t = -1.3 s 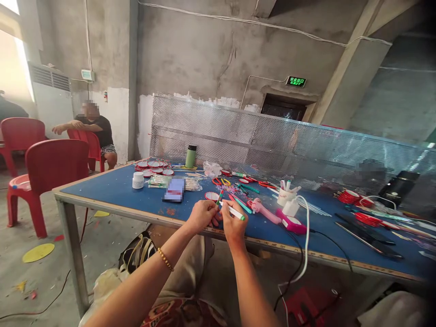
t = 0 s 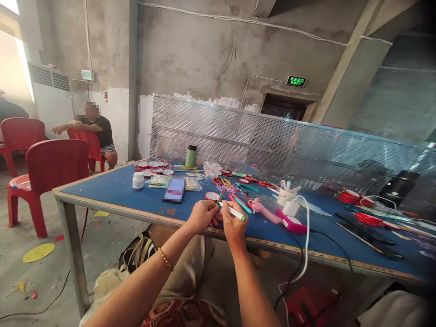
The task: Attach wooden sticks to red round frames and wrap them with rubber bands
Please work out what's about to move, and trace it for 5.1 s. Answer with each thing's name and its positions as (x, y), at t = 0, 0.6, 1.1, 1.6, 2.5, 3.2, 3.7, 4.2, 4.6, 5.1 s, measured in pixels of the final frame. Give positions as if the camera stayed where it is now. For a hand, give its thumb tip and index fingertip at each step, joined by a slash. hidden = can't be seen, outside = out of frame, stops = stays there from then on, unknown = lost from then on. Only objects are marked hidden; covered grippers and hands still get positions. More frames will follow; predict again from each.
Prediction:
white marker with green end: (232, 211) (233, 211) (234, 212) (232, 211) (232, 211) (232, 211) (231, 211) (253, 213) (247, 210) (270, 227)
right hand: (225, 203)/(222, 205) (225, 203)/(222, 206) (226, 203)/(223, 205) (224, 204)/(221, 207) (225, 203)/(222, 206) (225, 203)/(222, 205) (224, 203)/(221, 206) (245, 203)/(243, 204) (255, 210)/(245, 202) (274, 224)/(266, 222)

